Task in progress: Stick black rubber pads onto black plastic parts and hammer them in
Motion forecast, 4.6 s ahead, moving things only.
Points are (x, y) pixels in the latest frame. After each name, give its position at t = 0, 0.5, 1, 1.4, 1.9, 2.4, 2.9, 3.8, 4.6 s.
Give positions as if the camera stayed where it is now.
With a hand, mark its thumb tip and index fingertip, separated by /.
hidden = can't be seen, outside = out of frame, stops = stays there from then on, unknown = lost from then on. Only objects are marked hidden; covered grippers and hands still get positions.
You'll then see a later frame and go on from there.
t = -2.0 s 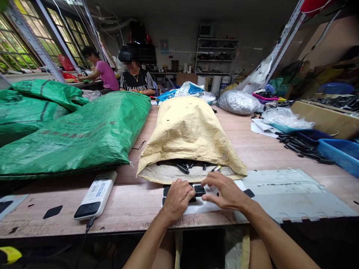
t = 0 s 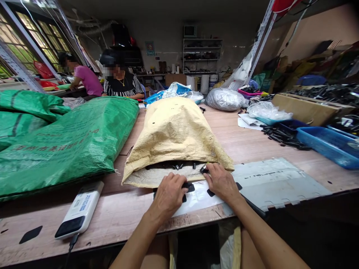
small mallet with yellow tip and black handle: (230, 190) (228, 186) (227, 193) (220, 205) (214, 205) (230, 185) stops
black plastic part: (183, 185) (183, 191) (183, 190) (183, 190) (180, 191) (181, 186) (185, 189) (184, 194) hidden
left hand: (185, 188)/(186, 185) (185, 194)/(185, 192) (182, 193)/(184, 190) (182, 193)/(184, 190) (183, 195)/(183, 192) (179, 184)/(183, 189) (182, 187)/(182, 196) (187, 195)/(186, 196) (208, 261)/(208, 255)
right hand: (206, 174)/(206, 169) (217, 178)/(219, 178) (216, 185)/(213, 180) (206, 195)/(196, 182) (200, 195)/(189, 184) (216, 176)/(209, 170) (186, 194)/(193, 192) (211, 173)/(214, 173) (211, 174)/(214, 174)

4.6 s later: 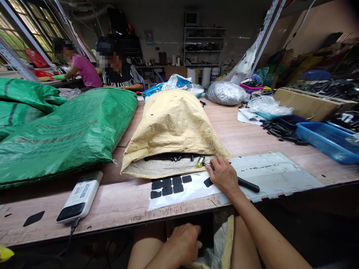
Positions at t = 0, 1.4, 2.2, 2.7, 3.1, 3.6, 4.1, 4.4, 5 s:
small mallet with yellow tip and black handle: (229, 176) (228, 177) (217, 188) (209, 195) (230, 180) stops
left hand: (202, 244)/(203, 239) (184, 185)/(185, 182) (184, 186)/(184, 181) (184, 186)/(183, 183) (181, 182)/(183, 181) stops
right hand: (208, 165)/(212, 166) (209, 166)/(211, 165) (202, 178)/(197, 170) (193, 184)/(186, 174) (209, 168)/(207, 165) (189, 185)/(191, 180) (186, 183)/(190, 186) (187, 185)/(190, 184) (187, 187)/(193, 185)

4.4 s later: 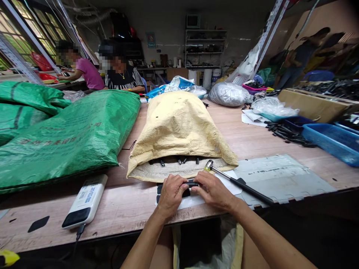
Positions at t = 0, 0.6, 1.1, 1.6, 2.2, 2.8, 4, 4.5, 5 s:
black plastic part: hidden hidden hidden hidden hidden hidden hidden (160, 163) (177, 173)
right hand: (194, 189)/(197, 188) (194, 192)/(201, 189) (193, 189)/(199, 188) (192, 189)/(198, 190) (193, 190)/(200, 189) (192, 187)/(196, 189) (214, 172)/(217, 172) stops

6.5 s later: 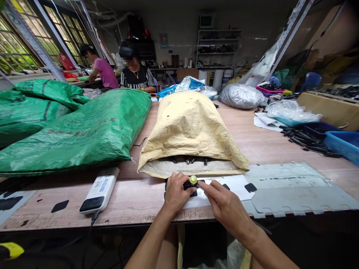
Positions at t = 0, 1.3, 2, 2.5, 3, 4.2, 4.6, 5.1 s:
small mallet with yellow tip and black handle: (227, 205) (250, 186) stops
left hand: (195, 188)/(194, 185) (194, 184)/(195, 184) (192, 186)/(195, 184) (192, 187)/(194, 185) (192, 188)/(194, 185) (218, 262)/(220, 249) (178, 158)/(173, 163) (179, 168)/(176, 169)
right hand: (212, 193)/(199, 181) (200, 184)/(203, 185) (201, 188)/(205, 189) (197, 188)/(203, 191) (202, 187)/(207, 187) (229, 173)/(232, 174) stops

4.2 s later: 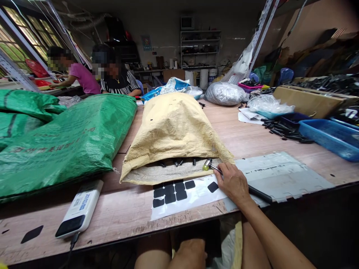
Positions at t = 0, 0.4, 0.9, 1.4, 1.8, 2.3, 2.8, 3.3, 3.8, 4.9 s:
small mallet with yellow tip and black handle: (238, 182) (238, 183) (238, 183) (238, 183) (220, 194) (214, 203) (225, 193) (232, 184) stops
black plastic part: hidden hidden (165, 170) (183, 186) (183, 187) (179, 187) (184, 186) stops
left hand: (212, 262)/(214, 248) (165, 162)/(161, 167) (166, 173)/(164, 174) (184, 190)/(183, 186) (183, 190)/(183, 186) (185, 190)/(184, 186) (184, 188)/(184, 186) (181, 183)/(183, 187) (180, 183)/(181, 190) (179, 185)/(181, 186)
right hand: (217, 170)/(219, 171) (217, 170)/(219, 171) (216, 170)/(219, 170) (218, 170)/(218, 170) (203, 182)/(197, 175) (199, 192)/(187, 182) (207, 180)/(202, 171) (198, 182)/(198, 174) (186, 188)/(192, 191) (184, 188)/(191, 191)

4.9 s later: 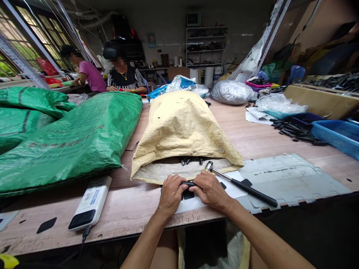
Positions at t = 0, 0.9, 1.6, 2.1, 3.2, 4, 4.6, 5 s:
black plastic part: (189, 184) (190, 184) (192, 192) (192, 190) (189, 190) hidden hidden hidden
black plastic part: hidden hidden hidden hidden hidden hidden (180, 156) (175, 163)
left hand: (186, 184)/(188, 185) (188, 185)/(190, 186) (191, 191)/(193, 192) (191, 189)/(194, 190) (191, 193)/(193, 188) unknown
right hand: (191, 187)/(198, 190) (192, 188)/(200, 191) (197, 200)/(200, 198) (202, 201)/(200, 194) (215, 172)/(215, 171) stops

